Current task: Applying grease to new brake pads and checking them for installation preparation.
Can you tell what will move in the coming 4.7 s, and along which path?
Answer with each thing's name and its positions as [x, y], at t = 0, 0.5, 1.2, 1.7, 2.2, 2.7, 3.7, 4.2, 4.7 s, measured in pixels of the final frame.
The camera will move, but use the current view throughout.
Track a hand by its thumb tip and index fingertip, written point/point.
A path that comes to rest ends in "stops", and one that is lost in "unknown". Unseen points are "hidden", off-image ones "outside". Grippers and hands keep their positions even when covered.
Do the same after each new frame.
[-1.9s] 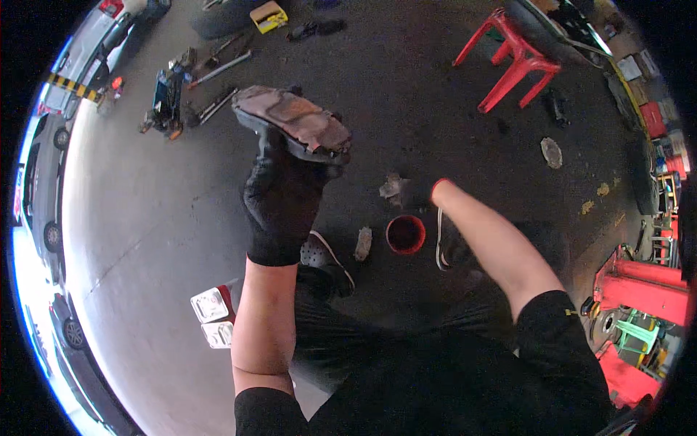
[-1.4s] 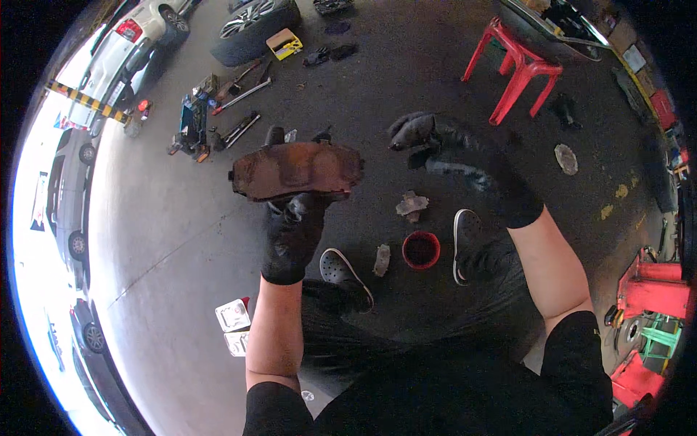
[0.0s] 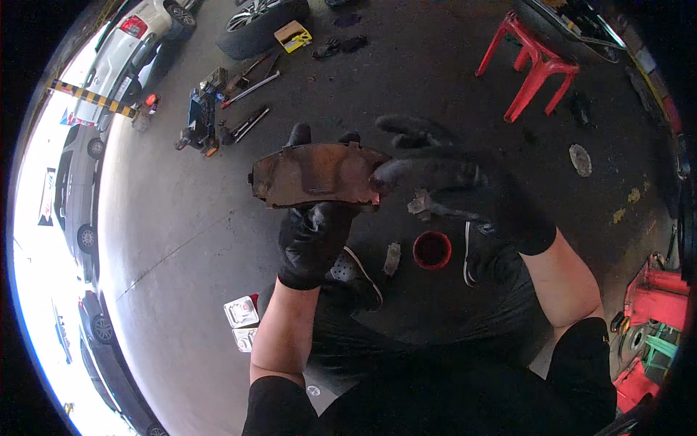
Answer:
brake pad with copper-brown backing: [317, 174] [351, 189] [365, 198] [361, 196] [355, 194] [387, 209] stops
left hand: [332, 189]/[332, 147] [368, 219]/[341, 154] [388, 217]/[364, 146] [384, 214]/[353, 139] [386, 211]/[349, 140] [396, 240]/[389, 186] [397, 241]/[392, 187] [403, 237]/[397, 162] [399, 243]/[391, 186]
right hand: [435, 202]/[393, 157] [429, 202]/[392, 172] [422, 208]/[389, 184] [432, 202]/[398, 187] [432, 216]/[391, 201] [428, 214]/[390, 190] [432, 211]/[389, 191] [443, 206]/[404, 190] [433, 211]/[391, 201]

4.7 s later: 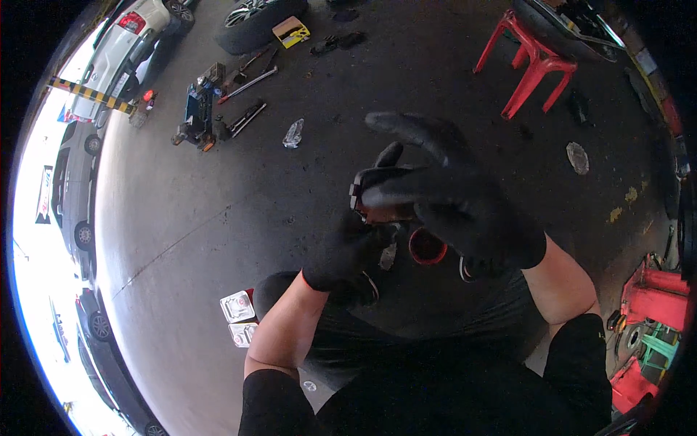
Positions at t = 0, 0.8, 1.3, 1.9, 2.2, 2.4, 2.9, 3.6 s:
brake pad with copper-brown backing: [383, 196] [388, 213] [387, 210] [385, 197] [377, 191] [376, 191] [378, 187] [367, 222]
left hand: [394, 235]/[386, 179] [373, 244]/[386, 194] [373, 251]/[387, 184] [384, 239]/[375, 173] [384, 230]/[365, 168] [383, 224]/[362, 166] [385, 217]/[364, 167] [330, 230]/[371, 190]
right hand: [428, 202]/[385, 191] [447, 199]/[422, 170] [442, 201]/[417, 174] [448, 191]/[420, 167] [452, 180]/[420, 157] [454, 180]/[422, 158] [448, 184]/[420, 155] [443, 198]/[410, 138]

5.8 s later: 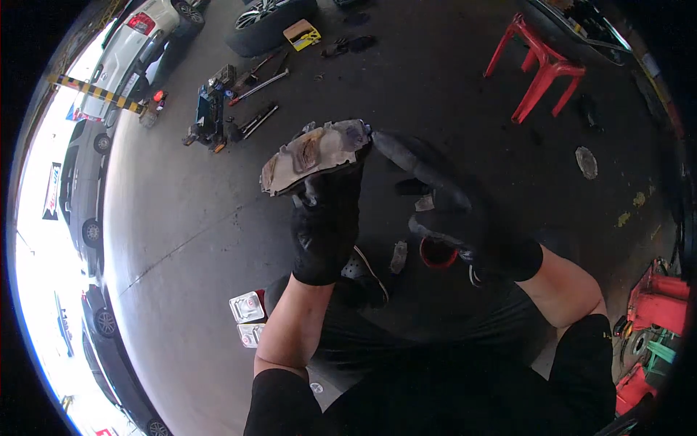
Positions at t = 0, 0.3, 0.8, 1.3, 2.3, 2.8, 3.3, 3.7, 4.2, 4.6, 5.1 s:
brake pad with copper-brown backing: [316, 156] [314, 158] [324, 161] [324, 161] [331, 161] [329, 151] [317, 138] [327, 139] [323, 153] [315, 161] [357, 172]
left hand: [306, 183]/[315, 143] [310, 183]/[315, 144] [336, 183]/[342, 157] [326, 181]/[336, 150] [298, 181]/[338, 145] [305, 165]/[325, 131] [287, 157]/[311, 132] [288, 161]/[322, 138] [287, 164]/[322, 147] [280, 167]/[327, 151] [322, 170]/[362, 166]
right hand: [420, 221]/[385, 141] [412, 215]/[390, 139] [429, 202]/[397, 144] [422, 200]/[393, 144] [430, 195]/[397, 142] [429, 170]/[415, 153] [436, 245]/[440, 244] [432, 261]/[434, 256] [433, 262]/[434, 255] [428, 206]/[425, 196] [421, 183]/[389, 160]

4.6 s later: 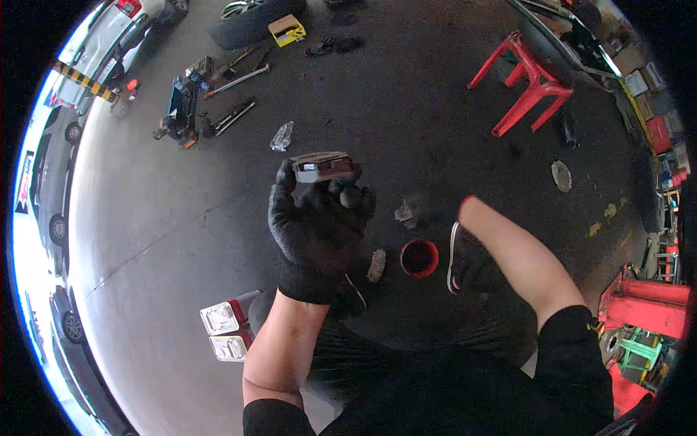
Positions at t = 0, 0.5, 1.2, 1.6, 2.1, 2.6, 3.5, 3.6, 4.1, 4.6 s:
brake pad with copper-brown backing: [321, 167] [363, 182] [369, 179] [364, 178] [362, 174] [363, 176] [363, 170] [367, 171] [375, 174] [397, 192]
left hand: [280, 172]/[335, 157] [324, 177]/[369, 176] [344, 169]/[373, 171] [336, 169]/[368, 171] [327, 169]/[367, 172] [331, 168]/[371, 171] [387, 197]/[350, 136] [389, 195]/[354, 132] [396, 201]/[366, 138] [416, 214]/[402, 160]
right hand: [415, 216]/[411, 206] [443, 201]/[417, 175] [440, 192]/[415, 171] [439, 192]/[411, 166] [439, 199]/[408, 170] [442, 202]/[412, 169] [483, 180]/[465, 153] [481, 182]/[462, 154] [463, 191]/[443, 158] [444, 226]/[412, 180]

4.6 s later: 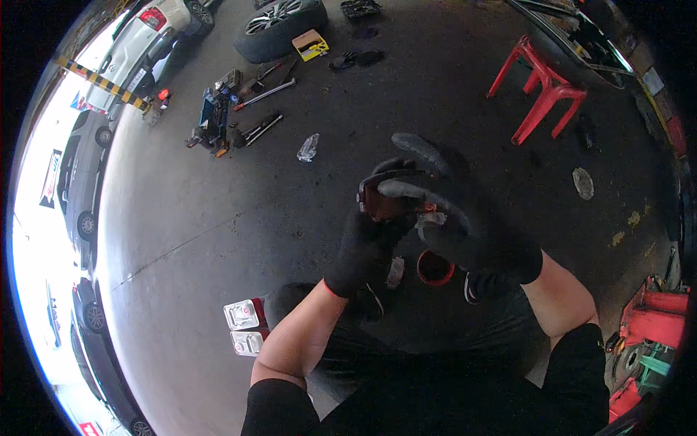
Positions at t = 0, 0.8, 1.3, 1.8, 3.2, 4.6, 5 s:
brake pad with copper-brown backing: [394, 196] [374, 179] [370, 179] [368, 180] [399, 198] [407, 196] [433, 232]
left hand: [411, 217]/[398, 167] [379, 200]/[369, 158] [380, 199]/[363, 157] [380, 199]/[359, 145] [405, 221]/[390, 173] [374, 199]/[373, 162] [360, 199]/[380, 178]
right hand: [429, 226]/[394, 183] [457, 184]/[435, 157] [454, 192]/[418, 172] [447, 192]/[429, 149] [428, 214]/[408, 175] [485, 179]/[469, 114] [512, 178]/[503, 115]

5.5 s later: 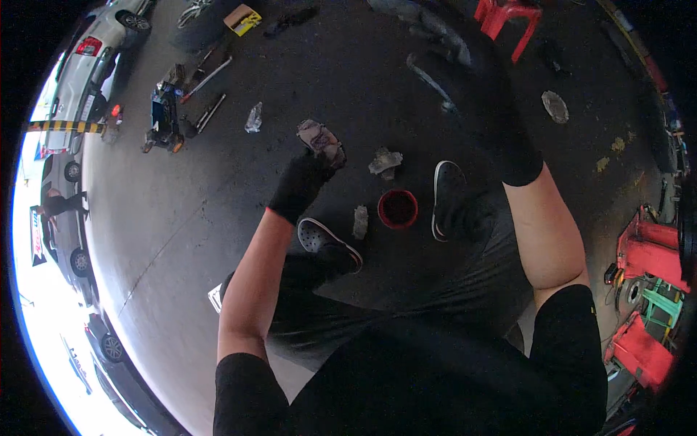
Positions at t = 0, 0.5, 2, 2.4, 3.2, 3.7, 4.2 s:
brake pad with copper-brown backing: [321, 144] [347, 191] [352, 191] [352, 191] hidden hidden hidden
brake pad with gray face and metal clip: [359, 222] [359, 222] [335, 180] [298, 125] [290, 131] [287, 141] [303, 149]
left hand: [332, 167]/[332, 152] [353, 202]/[348, 199] [342, 183]/[339, 181] [304, 137]/[312, 109] [314, 152]/[277, 128] [307, 164]/[267, 133] [316, 173]/[278, 134]
right hand: [413, 48]/[391, 2] [389, 55]/outside [371, 68]/[332, 37] [365, 77]/[335, 43] [326, 126]/[286, 88] [343, 110]/[304, 93] [341, 111]/[300, 107]

